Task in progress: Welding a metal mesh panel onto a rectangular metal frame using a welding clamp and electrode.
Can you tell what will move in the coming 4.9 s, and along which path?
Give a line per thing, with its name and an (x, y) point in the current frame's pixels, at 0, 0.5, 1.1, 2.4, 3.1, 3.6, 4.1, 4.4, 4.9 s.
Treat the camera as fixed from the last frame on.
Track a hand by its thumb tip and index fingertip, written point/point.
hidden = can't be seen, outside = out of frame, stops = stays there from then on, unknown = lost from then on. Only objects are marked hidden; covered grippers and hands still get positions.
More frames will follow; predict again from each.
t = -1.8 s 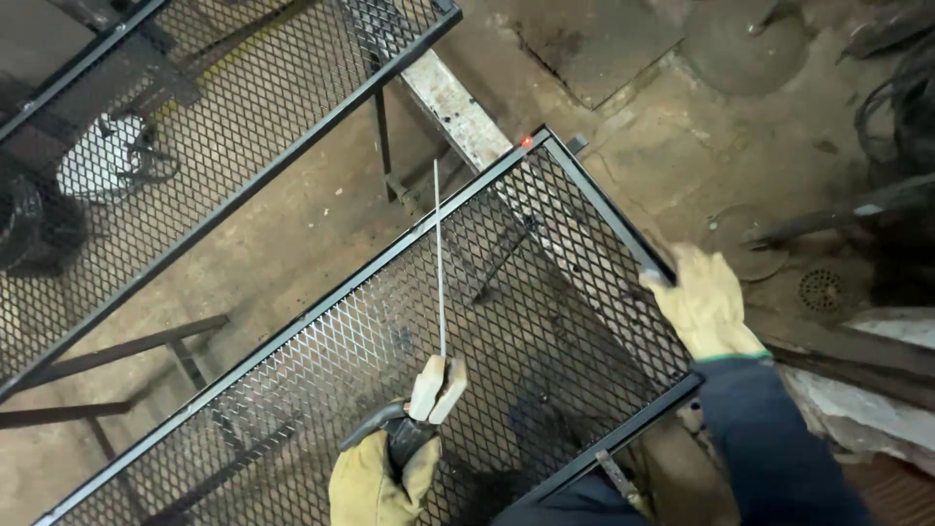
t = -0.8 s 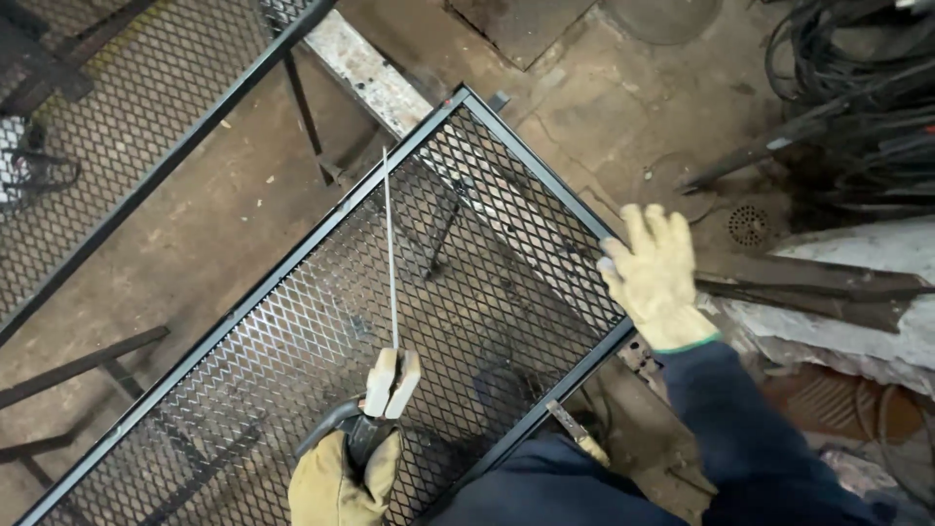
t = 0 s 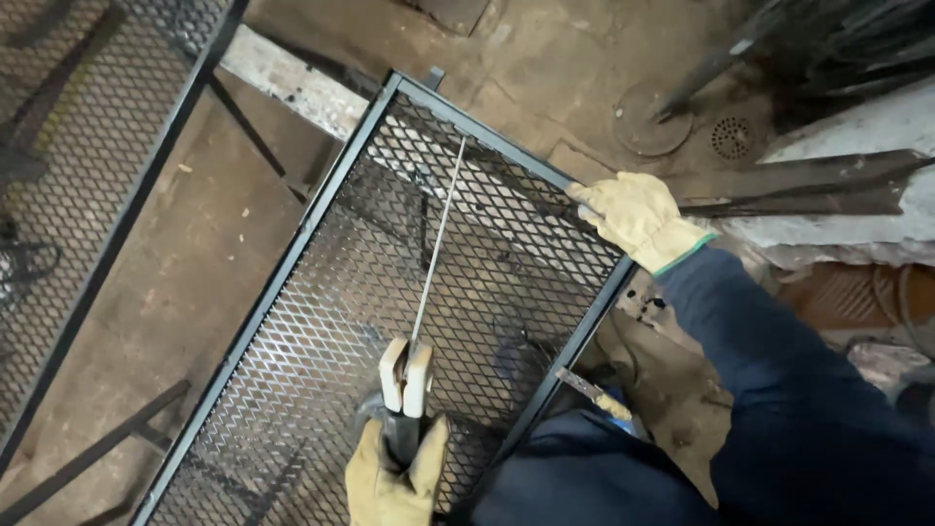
electrode holder with welding rod: (406, 384) (406, 367) (428, 352) (442, 351) (449, 346) (452, 340) (458, 336) (461, 334) (464, 331)
left hand: (439, 428)/(411, 421) (436, 410)/(410, 396) (455, 394)/(436, 386) (475, 387)/(456, 366) (476, 383)/(454, 363) (479, 380)/(459, 374) (484, 375)/(471, 373) (487, 371)/(472, 371) (483, 369)/(478, 357)
right hand: (623, 181)/(594, 200) (624, 177)/(584, 191) (622, 177)/(588, 189) (591, 211)/(576, 191) (595, 219)/(570, 192) (598, 216)/(571, 189) (598, 215)/(575, 193) (598, 213)/(570, 190) (589, 194)/(574, 186)

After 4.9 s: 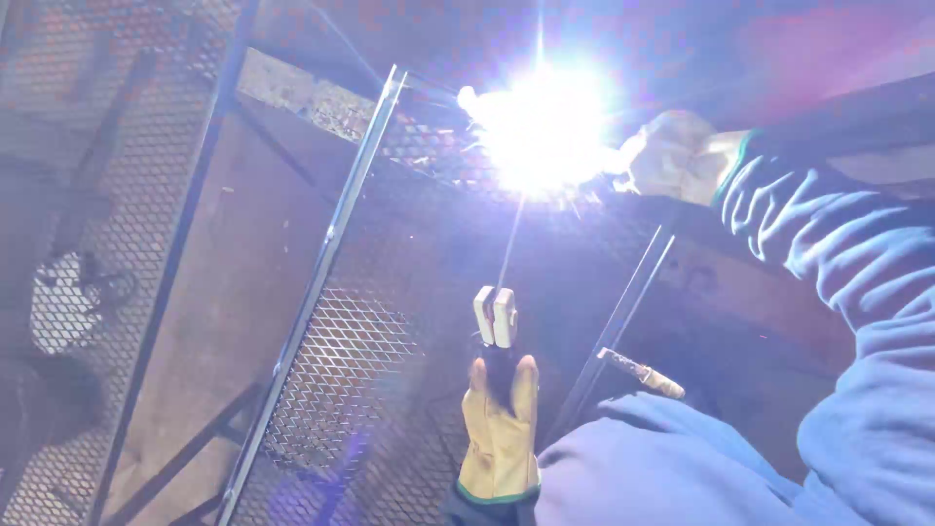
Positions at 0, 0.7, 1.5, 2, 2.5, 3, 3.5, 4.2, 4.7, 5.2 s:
electrode holder with welding rod: (497, 323) (497, 320) (487, 332) (482, 332) (482, 332) (389, 387) (394, 381) (378, 316) (372, 311) (368, 317)
left hand: (520, 360)/(513, 348) (521, 358)/(503, 348) (513, 363)/(501, 355) (515, 368)/(497, 363) (513, 369)/(499, 366) (438, 405)/(423, 399) (429, 400)/(418, 394) (420, 344)/(413, 349) (416, 331)/(408, 321) (410, 339)/(400, 326)
right hand: (613, 164)/(596, 158) (633, 168)/(636, 164) (608, 153)/(628, 164) (621, 190)/(595, 168) (625, 190)/(597, 167) (455, 122)/(483, 101) (447, 110)/(481, 114) (447, 107)/(483, 111) (446, 113)/(481, 121) (442, 102)/(480, 114)

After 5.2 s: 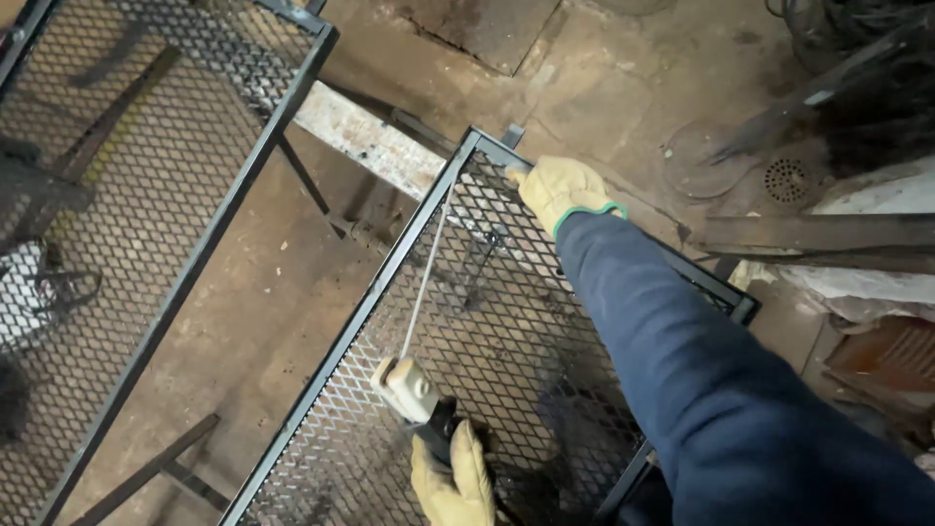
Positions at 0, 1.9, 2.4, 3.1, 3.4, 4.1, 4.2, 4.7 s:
electrode holder with welding rod: (411, 394) (473, 334) (471, 334) (477, 331) (475, 330) (462, 347) (456, 348) (454, 346)
left hand: (458, 427)/(444, 408) (516, 378)/(500, 371) (512, 376)/(504, 378) (512, 396)/(497, 376) (513, 372)/(509, 372) (503, 383)/(488, 375) stops
right hand: (509, 172)/(541, 187) (505, 175)/(541, 191) (508, 182)/(543, 197) (545, 216)/(571, 226) (548, 222)/(574, 232) (547, 223)/(572, 232) (547, 224)/(572, 232) (509, 177)/(543, 191)

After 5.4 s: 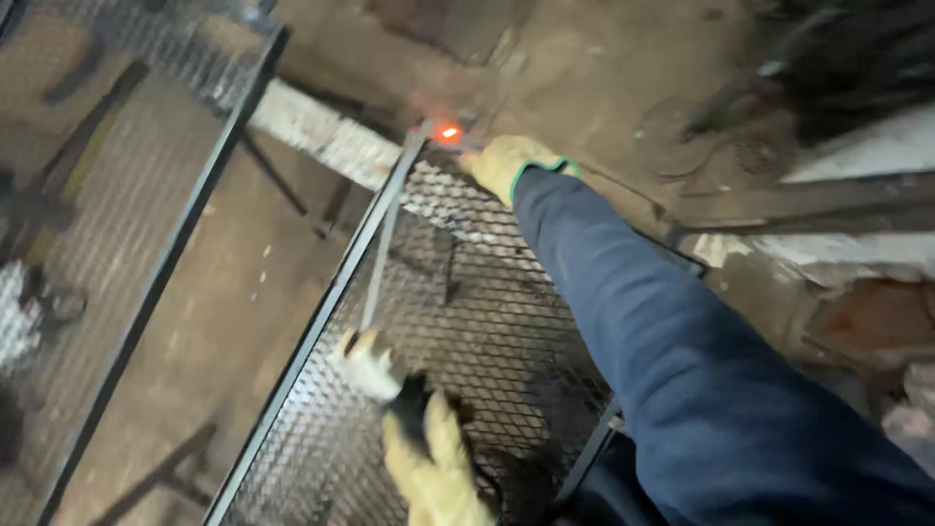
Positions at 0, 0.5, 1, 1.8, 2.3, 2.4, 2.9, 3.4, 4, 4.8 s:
electrode holder with welding rod: (374, 368) (333, 409) (231, 438) (449, 371) (478, 368) (482, 367) (510, 360) (515, 356) (546, 349) (528, 343)
left hand: (441, 398)/(416, 389) (400, 438)/(386, 410) (292, 398)/(274, 390) (452, 419)/(429, 359) unknown
right hand: (465, 149)/(500, 150) (681, 267)/(708, 242) (655, 260)/(676, 259) (662, 259)/(688, 255) (658, 257)/(687, 257) (659, 256)/(690, 257) (663, 257)/(687, 257) (660, 260)/(687, 261) (647, 264)/(673, 262) (649, 292)/(677, 285)

